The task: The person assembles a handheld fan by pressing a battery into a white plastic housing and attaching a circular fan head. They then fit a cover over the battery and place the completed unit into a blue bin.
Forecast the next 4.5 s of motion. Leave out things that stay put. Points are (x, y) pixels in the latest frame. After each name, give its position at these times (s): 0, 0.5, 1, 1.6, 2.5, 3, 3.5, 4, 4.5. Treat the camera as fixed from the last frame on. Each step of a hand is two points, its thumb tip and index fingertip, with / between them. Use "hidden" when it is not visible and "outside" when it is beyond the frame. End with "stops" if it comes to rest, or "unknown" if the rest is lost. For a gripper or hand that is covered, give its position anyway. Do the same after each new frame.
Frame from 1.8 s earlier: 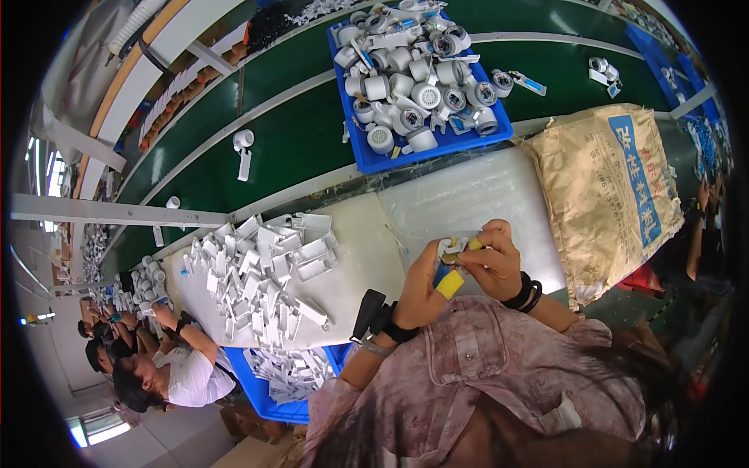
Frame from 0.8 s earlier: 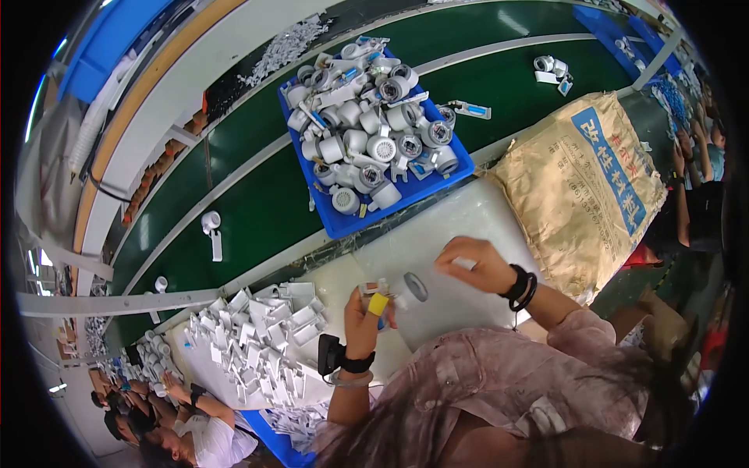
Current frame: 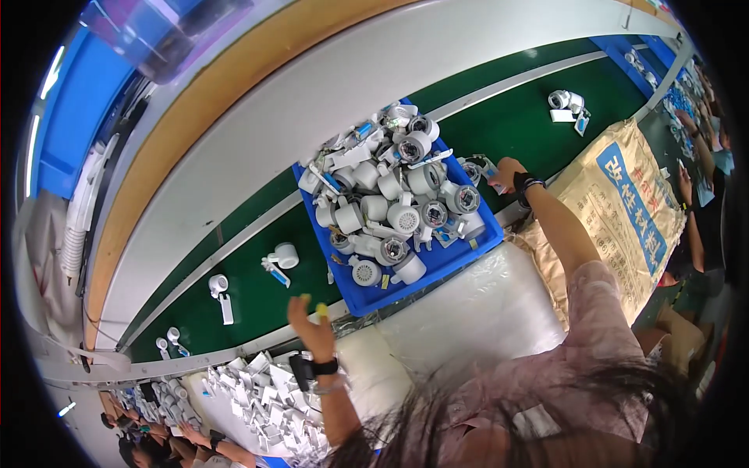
white handheld fan assembly with blue battery: (480, 171) (524, 290) (469, 412) (452, 416) (451, 412) (453, 409) (453, 408) (453, 401) (451, 389)
left hand: (319, 310)/(300, 299) (467, 320)/(475, 310) (469, 386)/(471, 365) (447, 393)/(438, 375) (444, 400)/(447, 383) (449, 402)/(454, 387) (453, 403)/(452, 385) (453, 397)/(455, 384) (451, 389)/(452, 379)
right hand: (490, 179)/(502, 174) (502, 295)/(514, 285) (484, 378)/(468, 357) (469, 396)/(466, 393) (468, 390)/(466, 391) (468, 389)/(466, 392) (465, 392)/(464, 392) (467, 391)/(465, 392) (463, 388)/(459, 388)

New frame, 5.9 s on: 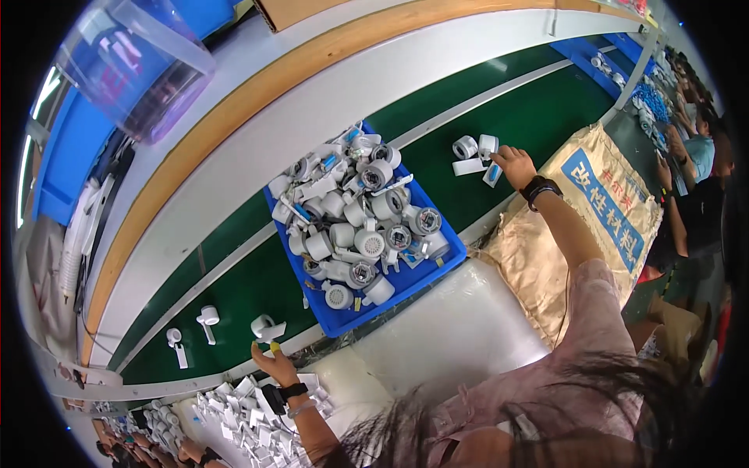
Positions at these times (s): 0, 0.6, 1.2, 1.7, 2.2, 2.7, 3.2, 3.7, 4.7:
white handheld fan assembly with blue battery: (267, 329) (242, 352) stops
white handheld fan assembly with blue battery: (490, 157) (495, 193) outside outside (408, 467) outside outside stops
left hand: (272, 346)/(256, 342) (351, 359)/(348, 346) (421, 404)/(407, 382) (436, 426)/(430, 388) (429, 414)/(427, 392) (418, 410)/(427, 395) (427, 421)/(428, 397) stops
right hand: (503, 165)/(492, 158) (490, 175)/(493, 181) (451, 416)/(434, 420) (440, 409)/(440, 404) (447, 397)/(445, 391) (446, 407)/(442, 402) (448, 411)/(445, 413) stops

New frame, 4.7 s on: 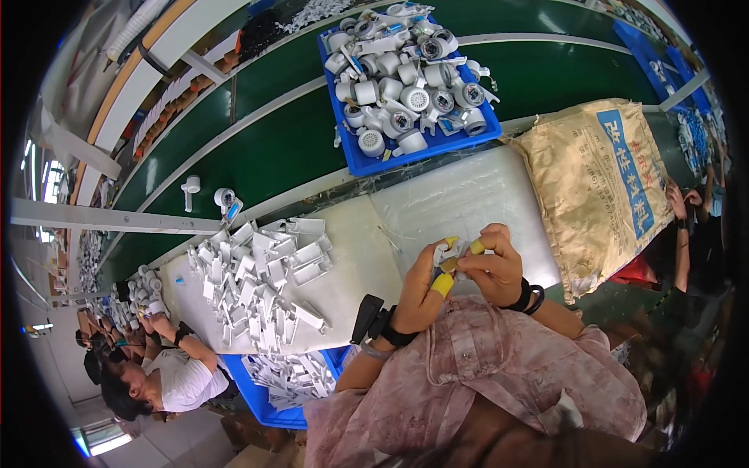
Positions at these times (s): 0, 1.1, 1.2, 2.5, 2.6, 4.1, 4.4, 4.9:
white handheld fan assembly with blue battery: (449, 257) (447, 256) (448, 253) (297, 159) (296, 159) (247, 175) stops
white handheld fan assembly with blue battery: (477, 71) hidden hidden (471, 80) (470, 81) (453, 285) (447, 276) (438, 259)
left hand: (442, 277)/(450, 246) (440, 267)/(446, 245) (440, 266)/(446, 245) (285, 168)/(274, 164) (286, 166)/(268, 158) (425, 275)/(420, 250) (423, 272)/(426, 250) (428, 261)/(434, 239)
right hand: (464, 267)/(462, 263) (455, 267)/(458, 258) (455, 266)/(457, 258) (467, 84)/(469, 66) (465, 91)/(470, 74) (461, 283)/(451, 286) (457, 272)/(455, 268) (456, 261)/(457, 260)

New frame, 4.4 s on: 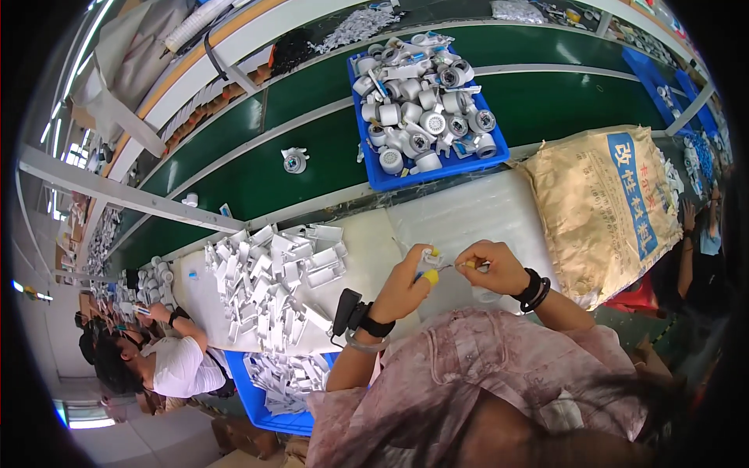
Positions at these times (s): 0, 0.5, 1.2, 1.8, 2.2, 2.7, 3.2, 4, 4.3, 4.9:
white handheld fan assembly with blue battery: (451, 274) (443, 257) (449, 260) (446, 261) (447, 262) (438, 259) (316, 190) (269, 165) stops
white handheld fan assembly with blue battery: (418, 142) (418, 142) (418, 142) (418, 142) (418, 142) (418, 142) (418, 142) (413, 141) (428, 183) (466, 247)
left hand: (429, 276)/(434, 256) (435, 265)/(441, 246) (444, 279)/(447, 255) (441, 280)/(446, 267) (448, 275)/(447, 267) (434, 265)/(437, 260) (306, 193)/(309, 188) (382, 249)/(381, 233) (401, 231)/(382, 208) (430, 242)/(433, 228)
right hand: (461, 278)/(459, 274) (461, 267)/(461, 264) (460, 272)/(459, 267) (459, 269)/(457, 265) (459, 274)/(458, 268) (448, 269)/(449, 263) (443, 178)/(439, 169) (408, 143)/(412, 139) (444, 166)/(427, 164) (484, 215)/(469, 236)

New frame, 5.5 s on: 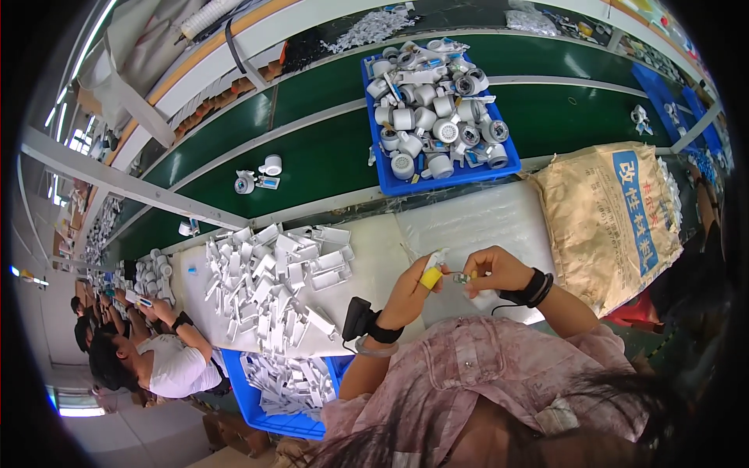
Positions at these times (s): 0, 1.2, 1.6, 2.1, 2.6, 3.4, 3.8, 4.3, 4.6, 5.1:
white handheld fan assembly with blue battery: (445, 274) (450, 256) (450, 255) (453, 253) (450, 253) (453, 245) (451, 243) (436, 222) (354, 173) (260, 159)
left hand: (436, 276)/(441, 257) (446, 281)/(452, 256) (447, 282)/(454, 259) (448, 282)/(456, 261) (453, 278)/(456, 266) (452, 278)/(458, 266) (454, 279)/(461, 268) (424, 256)/(430, 250) (336, 202)/(338, 194) (360, 225)/(353, 210)
right hand: (469, 286)/(464, 282) (464, 275)/(463, 270) (465, 276)/(463, 271) (466, 275)/(465, 270) (465, 274)/(464, 269) (465, 277)/(466, 270) (466, 278)/(467, 273) (448, 262)/(445, 252) (480, 156)/(480, 150) (451, 114)/(458, 118)

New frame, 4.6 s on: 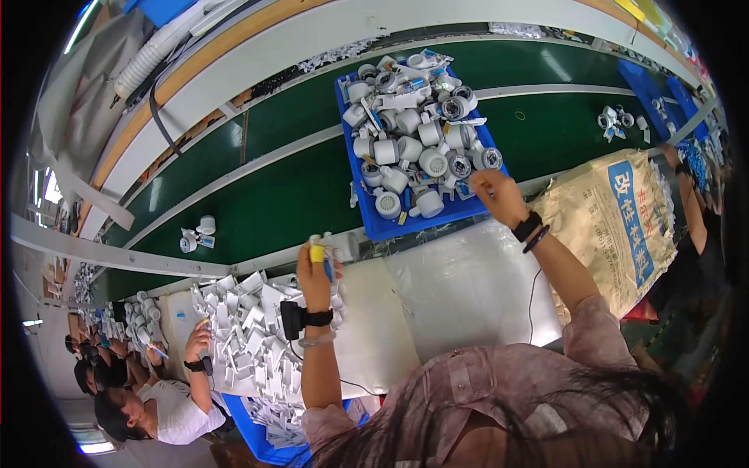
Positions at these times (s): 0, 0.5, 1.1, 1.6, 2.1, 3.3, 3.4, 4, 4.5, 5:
white handheld fan assembly with blue battery: (332, 249) (223, 257) stops
white handheld fan assembly with blue battery: (433, 163) (430, 162) (428, 267) (438, 329) (431, 315) (442, 315) stops
left hand: (316, 254)/(318, 244) (344, 271)/(335, 256) (410, 281)/(381, 255) (439, 339)/(437, 304) (424, 310)/(426, 289) (437, 325)/(440, 302) (437, 325)/(441, 302) (435, 327)/(436, 301) (441, 325)/(434, 301) (433, 321)/(438, 304)
right hand: (469, 191)/(469, 184) (433, 138)/(440, 141) (438, 246)/(449, 243) (470, 334)/(469, 333) (456, 306)/(456, 300) (456, 318)/(455, 315) stops

